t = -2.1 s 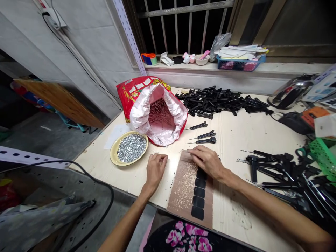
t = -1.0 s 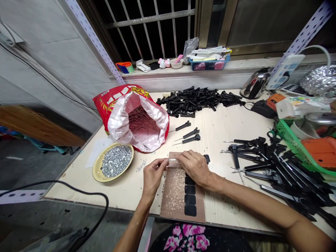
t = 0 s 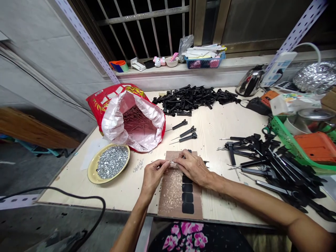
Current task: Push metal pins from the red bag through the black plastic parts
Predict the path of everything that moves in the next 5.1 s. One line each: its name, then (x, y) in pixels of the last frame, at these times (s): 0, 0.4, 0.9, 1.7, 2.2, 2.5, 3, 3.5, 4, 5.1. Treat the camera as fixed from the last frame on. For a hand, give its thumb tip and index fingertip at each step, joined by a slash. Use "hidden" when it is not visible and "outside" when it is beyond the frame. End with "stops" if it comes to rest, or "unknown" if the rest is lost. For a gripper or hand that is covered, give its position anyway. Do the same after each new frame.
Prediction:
black plastic part with metal pin: (194, 162) (197, 162) (204, 165) (210, 153) (210, 163) (212, 160) (214, 169) hidden hidden hidden
black plastic part with metal pin: (188, 138) (188, 138) (188, 138) (188, 138) (188, 138) (188, 138) (188, 138) (188, 138) (186, 139) (193, 155)
left hand: (170, 162)/(171, 164) (171, 163)/(172, 165) (179, 163)/(180, 163) (178, 167)/(179, 159) (177, 167)/(179, 160) (178, 167)/(179, 160) (178, 167)/(179, 160) (177, 167)/(178, 160) (150, 168)/(151, 162) (163, 158)/(163, 156)
right hand: (178, 164)/(175, 162) (179, 164)/(177, 163) (189, 162)/(186, 162) (196, 161)/(197, 166) (195, 166)/(197, 170) (196, 162)/(198, 166) (196, 171)/(197, 174) (216, 157)/(215, 157) (177, 142)/(177, 141) (176, 156)/(173, 155)

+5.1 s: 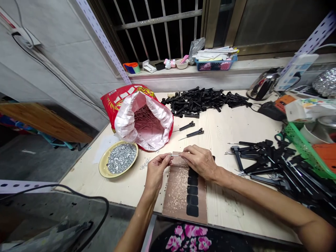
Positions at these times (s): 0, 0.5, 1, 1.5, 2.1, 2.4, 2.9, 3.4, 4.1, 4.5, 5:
black plastic part with metal pin: (201, 157) (206, 158) (205, 161) (205, 164) (218, 163) (217, 163) (216, 172) (219, 169) (220, 176) hidden hidden
left hand: (171, 157)/(171, 155) (175, 156)/(175, 153) (177, 159)/(177, 157) (179, 162)/(180, 161) (183, 163)/(183, 155) (182, 163)/(182, 156) (182, 163)/(182, 156) (182, 164)/(182, 156) (181, 164)/(182, 157) (180, 165)/(182, 157) (148, 162)/(149, 158)
right hand: (183, 156)/(180, 155) (186, 157)/(184, 155) (186, 160)/(186, 159) (188, 162)/(187, 163) (202, 164)/(203, 167) (202, 166)/(204, 171) (201, 167)/(204, 174) (202, 165)/(203, 170) (202, 173)/(204, 178) (212, 142)/(212, 144) (187, 137)/(187, 138)

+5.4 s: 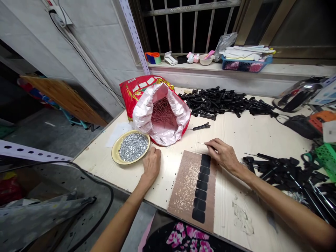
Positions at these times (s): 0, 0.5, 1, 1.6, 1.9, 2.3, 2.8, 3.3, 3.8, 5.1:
black plastic part with metal pin: (219, 149) (210, 163) (213, 167) (218, 170) (218, 171) (220, 171) (221, 173) (236, 173) (231, 181) (234, 179)
left hand: (159, 153)/(159, 155) (185, 157)/(185, 157) (185, 158)/(184, 158) (189, 159)/(190, 160) (192, 160)/(190, 164) (194, 160)/(192, 165) (195, 161)/(193, 165) (203, 168)/(204, 161) (195, 161)/(195, 157) (194, 161)/(194, 157)
right hand: (209, 147)/(205, 145) (197, 161)/(192, 158) (197, 163)/(194, 161) (201, 164)/(197, 164) (201, 165)/(200, 165) (202, 165)/(201, 165) (203, 166)/(200, 165) (216, 168)/(215, 167) (213, 174)/(214, 178) (215, 176)/(215, 180)

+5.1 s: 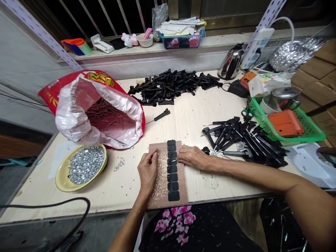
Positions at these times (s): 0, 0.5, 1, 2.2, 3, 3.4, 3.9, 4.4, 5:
black plastic part with metal pin: (196, 155) (198, 162) hidden hidden hidden hidden hidden hidden hidden
black plastic part with metal pin: (162, 115) (162, 115) (162, 115) (175, 145) (168, 163) (171, 158) (175, 154) (178, 156) (180, 156)
left hand: (157, 155)/(158, 150) (155, 156)/(157, 152) (153, 157)/(157, 152) (111, 183)/(113, 177) (123, 173)/(128, 170) (138, 164)/(142, 162) (142, 159)/(145, 158) (147, 157)/(150, 159) (149, 158)/(151, 159)
right hand: (179, 160)/(181, 163) (181, 168)/(183, 171) (161, 123)/(163, 125) (161, 149)/(158, 148) (153, 166)/(147, 165) (153, 162)/(150, 161) (156, 158)/(154, 157) (159, 156)/(160, 157) (160, 157)/(158, 156)

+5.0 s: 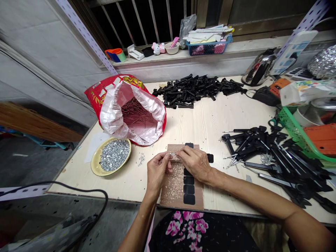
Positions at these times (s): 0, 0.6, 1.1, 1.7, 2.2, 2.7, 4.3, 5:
black plastic part with metal pin: (198, 157) (197, 160) (196, 152) (207, 151) (204, 151) (206, 150) (206, 169) (213, 156)
left hand: (171, 155)/(172, 156) (174, 157)/(175, 158) (175, 152)/(176, 154) (174, 156)/(174, 156) (181, 157)/(181, 158) (209, 155)/(208, 159) (206, 179)/(214, 180) (181, 155)/(181, 156)
right hand: (180, 156)/(178, 155) (182, 156)/(178, 155) (181, 147)/(178, 141) (219, 142)/(217, 140) (210, 162)/(209, 151) (219, 155)/(217, 154) (187, 154)/(189, 163) (194, 156)/(190, 153)

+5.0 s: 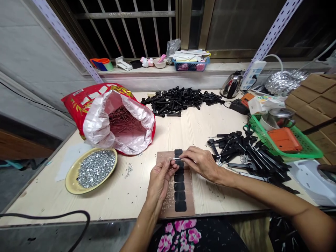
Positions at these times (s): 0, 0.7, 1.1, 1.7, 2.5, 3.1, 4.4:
right hand: (184, 160)/(180, 159) (185, 161)/(185, 161) (184, 162)/(185, 163) (183, 162)/(183, 162) (188, 161)/(188, 163) (187, 164)/(188, 168) (186, 161)/(186, 163)

